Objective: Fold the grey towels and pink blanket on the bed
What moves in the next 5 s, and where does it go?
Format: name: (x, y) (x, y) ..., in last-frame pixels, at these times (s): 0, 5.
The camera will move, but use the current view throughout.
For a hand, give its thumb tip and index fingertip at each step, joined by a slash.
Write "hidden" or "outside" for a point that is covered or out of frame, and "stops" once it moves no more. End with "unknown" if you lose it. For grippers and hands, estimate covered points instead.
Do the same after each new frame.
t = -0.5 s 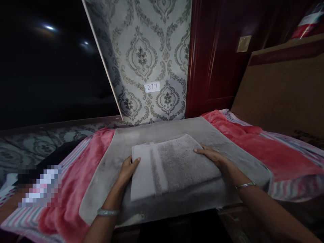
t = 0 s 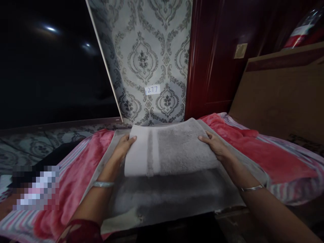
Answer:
small grey towel with pale striped border: (171, 148) (175, 158)
left hand: (140, 139)/(138, 138) (141, 152)/(142, 148)

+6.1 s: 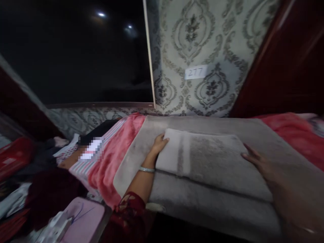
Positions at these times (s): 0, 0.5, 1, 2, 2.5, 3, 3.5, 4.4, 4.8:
left hand: (171, 139)/(170, 136) (170, 137)/(167, 132) (170, 137)/(168, 133) (169, 137)/(168, 132) (167, 137)/(166, 132) (195, 145)/(191, 133) (193, 145)/(187, 135) (177, 142)/(174, 135) (201, 171)/(201, 156)

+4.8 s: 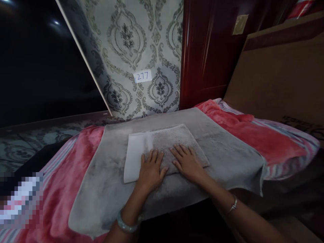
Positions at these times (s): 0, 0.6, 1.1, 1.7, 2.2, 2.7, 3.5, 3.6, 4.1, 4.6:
small grey towel with pale striped border: (162, 151) (162, 151) (166, 149) (169, 156) (164, 158) stops
left hand: (165, 166)/(163, 152) (139, 177)/(142, 161) (126, 175)/(134, 163) (113, 120)/(108, 116) (134, 141)/(128, 137) (131, 143)/(127, 138) (155, 146)/(153, 138) stops
right hand: (174, 160)/(170, 149) (193, 168)/(187, 152) (207, 160)/(194, 148) (202, 104)/(200, 109) (185, 135)/(185, 130) (186, 136)/(184, 130) (166, 141)/(166, 133) (171, 139)/(172, 131) (186, 138)/(184, 131) (164, 165)/(162, 152)

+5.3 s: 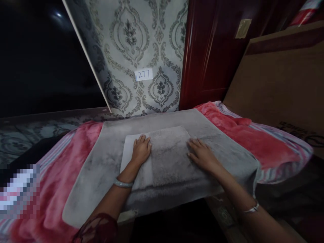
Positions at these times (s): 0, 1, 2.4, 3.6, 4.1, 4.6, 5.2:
left hand: (149, 144)/(150, 138) (134, 144)/(133, 138) (134, 143)/(132, 137) (134, 143)/(132, 137) (133, 144)/(132, 138) (134, 144)/(132, 138) (131, 142)/(125, 134)
right hand: (187, 153)/(184, 143) (171, 136)/(173, 130) (190, 164)/(189, 151) (183, 152)/(183, 144) (150, 145)/(149, 136) (174, 135)/(176, 129) (185, 140)/(187, 130)

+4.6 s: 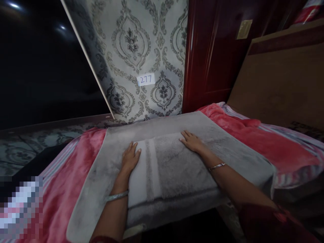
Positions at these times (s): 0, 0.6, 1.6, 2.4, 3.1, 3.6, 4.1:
small grey towel with pale striped border: (167, 165) (167, 164) (168, 154) (171, 163) (160, 178) (163, 177) (164, 162)
left hand: (139, 150)/(136, 143) (136, 148)/(130, 140) (137, 146)/(137, 143) (125, 154)/(127, 149) (130, 165)/(127, 161) (130, 170)/(127, 165) (133, 148)/(130, 138)
right hand: (180, 139)/(181, 133) (192, 144)/(193, 133) (200, 147)/(198, 139) (199, 161)/(202, 148) unknown

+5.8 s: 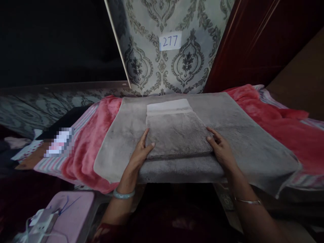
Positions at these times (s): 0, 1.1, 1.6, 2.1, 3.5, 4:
small grey towel with pale striped border: (175, 130) (175, 130) (168, 140) stops
left hand: (156, 142)/(150, 128) (155, 142)/(146, 130) (137, 148)/(134, 132) (158, 137)/(156, 123) (152, 114)/(150, 112) (148, 114)/(148, 111)
right hand: (207, 137)/(206, 128) (205, 138)/(206, 126) (198, 159)/(192, 150) (174, 126)/(171, 115) (184, 115)/(186, 110) (191, 111)/(189, 109)

